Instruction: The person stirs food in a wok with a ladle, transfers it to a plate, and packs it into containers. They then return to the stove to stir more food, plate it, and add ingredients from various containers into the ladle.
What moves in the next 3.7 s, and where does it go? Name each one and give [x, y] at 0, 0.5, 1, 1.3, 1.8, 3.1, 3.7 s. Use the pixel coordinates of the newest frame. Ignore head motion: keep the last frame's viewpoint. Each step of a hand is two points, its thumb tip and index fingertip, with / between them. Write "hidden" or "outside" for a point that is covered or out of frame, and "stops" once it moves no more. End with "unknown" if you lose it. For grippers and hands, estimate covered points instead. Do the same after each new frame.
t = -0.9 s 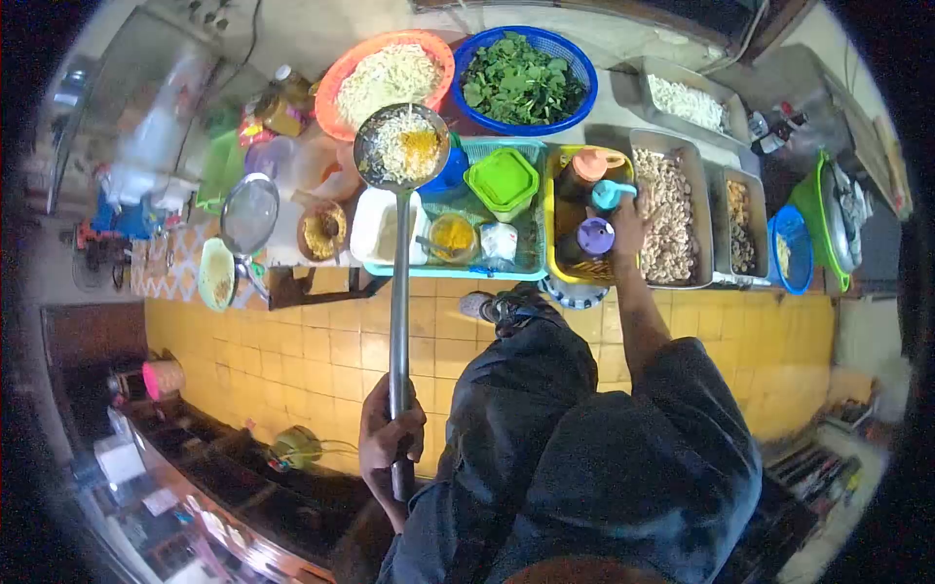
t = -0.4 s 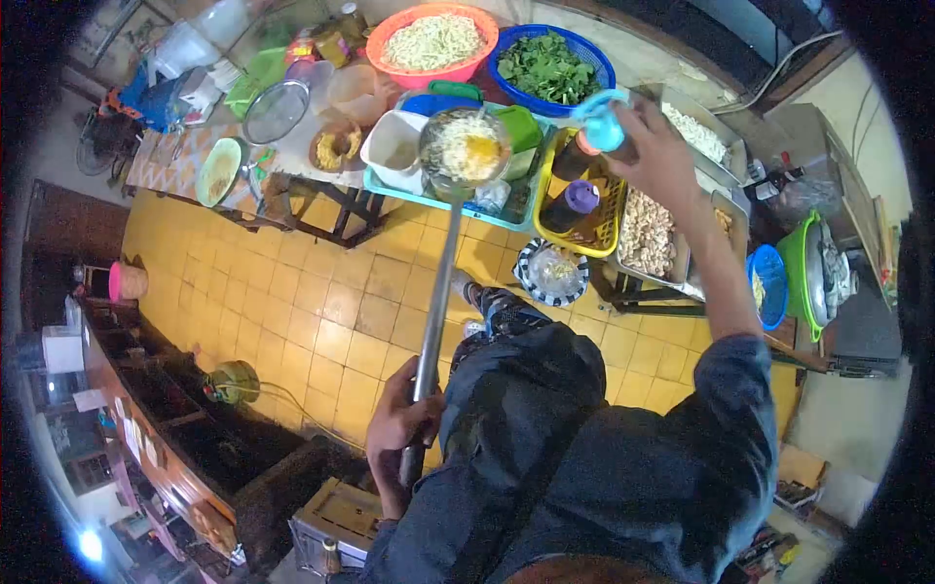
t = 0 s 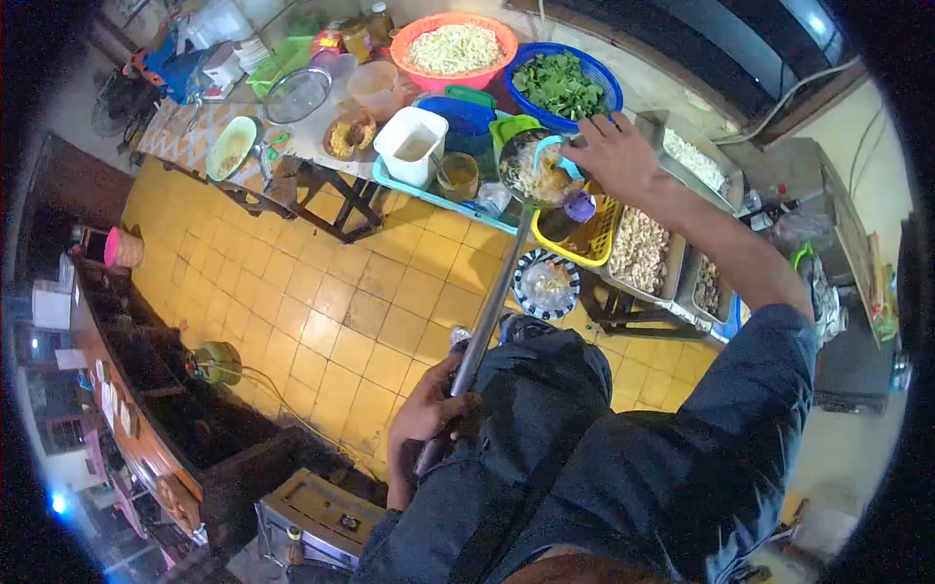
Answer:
long-handled metal ladle: [507, 273] [523, 227] [551, 183] [586, 183] [605, 198] [662, 223] [662, 249]
sauce bottle with turquoise cap: [567, 158] [612, 174] [597, 213] stops
handful of chopped meat: hidden hidden hidden hidden [645, 201] [695, 158] [692, 174]
left hand: [474, 399]/[475, 360] [508, 363]/[505, 331] [542, 309]/[530, 294] [587, 310]/[574, 294] [631, 315]/[611, 298] [658, 323]/[644, 299] [641, 356]/[634, 325]
right hand: [597, 162]/[574, 147] [602, 197]/[621, 160] [620, 223]/[619, 216] [651, 211]/[644, 187] [651, 188]/[637, 192] [695, 164]/[688, 151] [685, 174]/[673, 157]

